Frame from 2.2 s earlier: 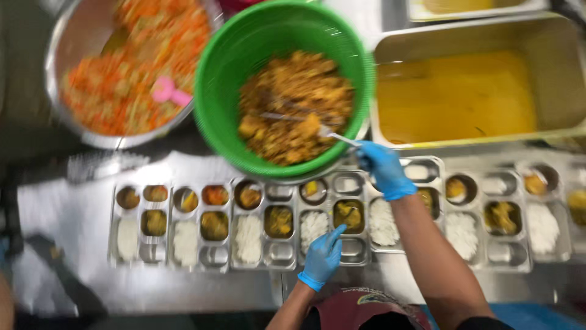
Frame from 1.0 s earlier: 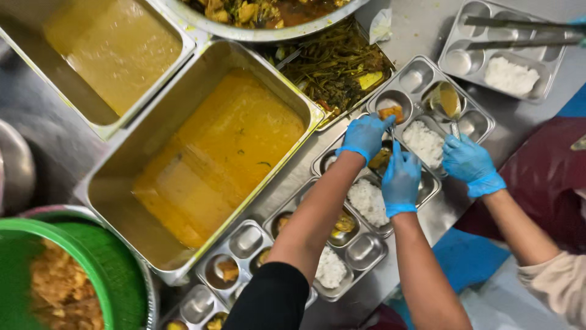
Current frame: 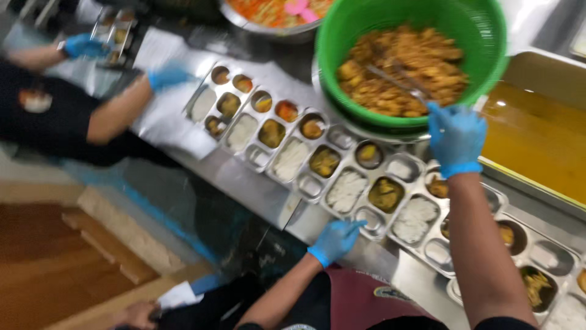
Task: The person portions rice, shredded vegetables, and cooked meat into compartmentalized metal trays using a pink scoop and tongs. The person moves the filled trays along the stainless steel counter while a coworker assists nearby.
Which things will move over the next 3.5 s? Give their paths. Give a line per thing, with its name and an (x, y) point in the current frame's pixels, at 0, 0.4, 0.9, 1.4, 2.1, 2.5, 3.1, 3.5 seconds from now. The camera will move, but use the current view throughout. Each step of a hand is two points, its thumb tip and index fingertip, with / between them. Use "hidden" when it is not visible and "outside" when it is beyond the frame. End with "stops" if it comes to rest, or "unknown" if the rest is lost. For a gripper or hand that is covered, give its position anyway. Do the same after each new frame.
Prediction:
metal compartment tray: (311, 156) (311, 156) (311, 156) (293, 145) (258, 120) stops
metal compartment tray: (372, 188) (372, 188) (372, 188) (370, 186) (312, 163) (297, 148) (277, 141) (277, 141)
metal compartment tray: (438, 225) (438, 225) (438, 225) (438, 225) (438, 225) (438, 225) (417, 205) (371, 187)
metal compartment tray: (522, 273) (522, 273) (522, 273) (522, 273) (522, 273) (521, 288) (483, 253) (435, 228)
left hand: (359, 232)/(365, 224) (321, 219)/(326, 221) (310, 192)/(317, 201) (294, 186)/(300, 194) (278, 178)/(283, 187) (264, 165)/(271, 174) (331, 210)/(334, 217) (322, 196)/(322, 206)
right hand: (433, 116)/(431, 110) (437, 191)/(444, 180) (395, 243)/(386, 242) (374, 233)/(376, 227) (336, 206)/(347, 199) (485, 304)/(490, 299) (438, 269)/(449, 276) (388, 248)/(398, 251)

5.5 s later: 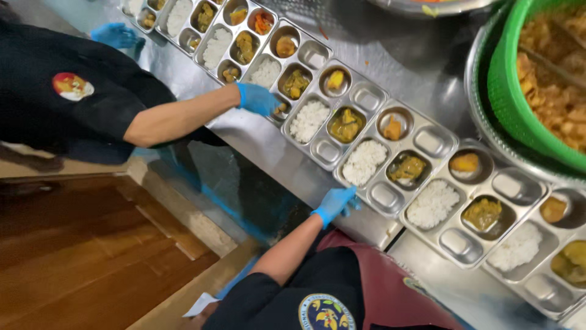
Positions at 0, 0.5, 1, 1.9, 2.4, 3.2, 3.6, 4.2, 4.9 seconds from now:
pink plastic scoop: hidden outside outside outside (382, 5) (322, 38) outside outside (399, 62)
metal compartment tray: (396, 158) (402, 168) stops
left hand: (354, 188)/(358, 200) (320, 184)/(321, 201) (297, 186)/(302, 204) (305, 173)/(308, 192) (306, 172)/(309, 191) (302, 180)/(303, 199) (299, 178)/(298, 199) (299, 175)/(298, 196) (306, 179)/(302, 199)

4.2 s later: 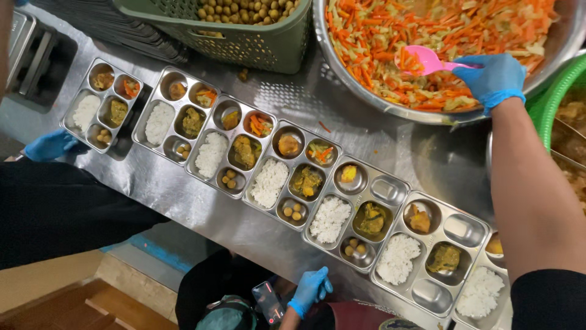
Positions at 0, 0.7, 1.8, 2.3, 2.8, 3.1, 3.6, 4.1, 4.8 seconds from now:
pink plastic scoop: (432, 62) (416, 171) (477, 82) (422, 76) (438, 74) (486, 96) (497, 241) (496, 235) (489, 87)
left hand: (325, 267)/(328, 289) (334, 272)/(334, 293) (330, 270)/(332, 289) (325, 269)/(330, 285) (327, 265)/(331, 282) (331, 268)/(334, 284) (349, 278)/(347, 295) (348, 282)/(347, 299) (330, 270)/(334, 288)
right hand: (452, 68)/(460, 61) (443, 182)/(445, 170) (511, 110)/(509, 100) (428, 77)/(436, 68) (462, 81)/(469, 68) (521, 111)/(524, 97) (522, 264)/(529, 251) (528, 266)/(518, 253) (526, 105)/(519, 100)

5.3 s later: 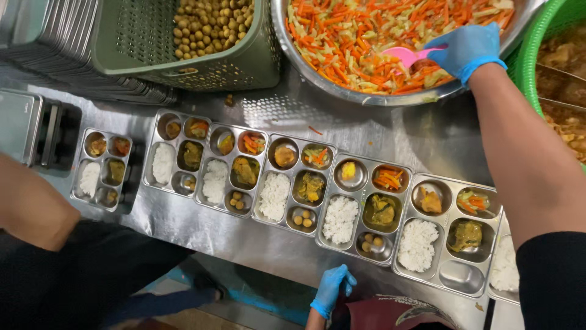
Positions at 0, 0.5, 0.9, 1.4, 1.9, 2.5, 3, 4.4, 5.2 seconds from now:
pink plastic scoop: (409, 57) (422, 46) (415, 49) (410, 50) (411, 56) (457, 55) outside (582, 243) (400, 61)
left hand: (344, 266)/(351, 283) (340, 264)/(347, 281) (339, 265)/(347, 282) (339, 264)/(346, 281) (339, 264)/(346, 281) (343, 265)/(348, 283) (378, 274)/(378, 293) (392, 280)/(395, 300) (345, 265)/(352, 283)
right hand: (421, 55)/(425, 46) (437, 46)/(444, 38) (434, 50)/(440, 38) (432, 52)/(437, 41) (431, 54)/(437, 46) (489, 62)/(498, 49) outside outside (412, 60)/(414, 50)

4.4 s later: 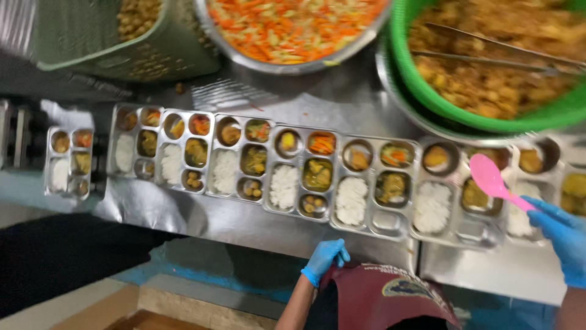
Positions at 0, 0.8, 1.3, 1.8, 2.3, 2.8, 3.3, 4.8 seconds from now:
pink plastic scoop: (496, 183) (321, 35) (322, 14) (484, 47) outside outside outside (330, 32)
left hand: (341, 240)/(345, 257) (299, 231)/(306, 247) (298, 223)/(305, 241) (323, 227)/(325, 246) (367, 237)/(367, 256) (373, 244)/(375, 262) (369, 242)/(371, 260) (299, 231)/(304, 248)
right hand: (527, 206)/(528, 196) (329, 32)/(332, 23) (345, 14)/(351, 2) (538, 56)/(540, 39) outside outside outside (341, 30)/(348, 19)

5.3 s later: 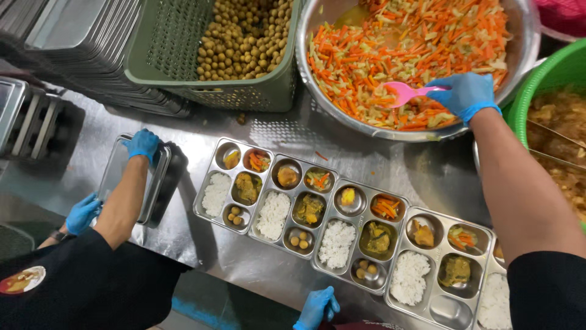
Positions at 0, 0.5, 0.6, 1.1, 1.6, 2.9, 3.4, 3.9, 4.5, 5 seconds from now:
pink plastic scoop: (407, 93) (430, 82) (451, 77) outside outside outside outside outside (547, 299) outside
metal compartment tray: (294, 204) (294, 204) (294, 204) (294, 204) (294, 204) (294, 204) (303, 207) (246, 191) (195, 160) (195, 160)
metal compartment tray: (359, 235) (359, 235) (359, 235) (359, 235) (359, 235) (359, 235) (354, 229) (286, 198) (234, 183) (234, 183)
metal compartment tray: (438, 269) (438, 269) (438, 269) (438, 269) (438, 269) (438, 269) (428, 261) (352, 232) (288, 207) (288, 207)
metal compartment tray: (499, 293) (499, 293) (499, 293) (499, 293) (499, 293) (510, 279) (508, 281) (441, 266) (356, 223) (356, 223)
metal compartment tray: outside outside outside outside outside outside outside (540, 285) (436, 239) (436, 239)
metal compartment tray: outside outside outside outside outside outside outside outside (551, 282) (540, 282)
left hand: (331, 286)/(335, 308) (338, 279)/(340, 302) (341, 278)/(342, 302) (369, 297)/(367, 318) (417, 320)/outside (447, 310)/(456, 324) (452, 299)/(462, 308) (396, 282)/(409, 294) (380, 271)/(390, 286) (446, 285)/(451, 301)
right hand: (422, 94)/(430, 84) (455, 87)/(458, 76) (479, 84)/(481, 73) outside outside outside outside unknown

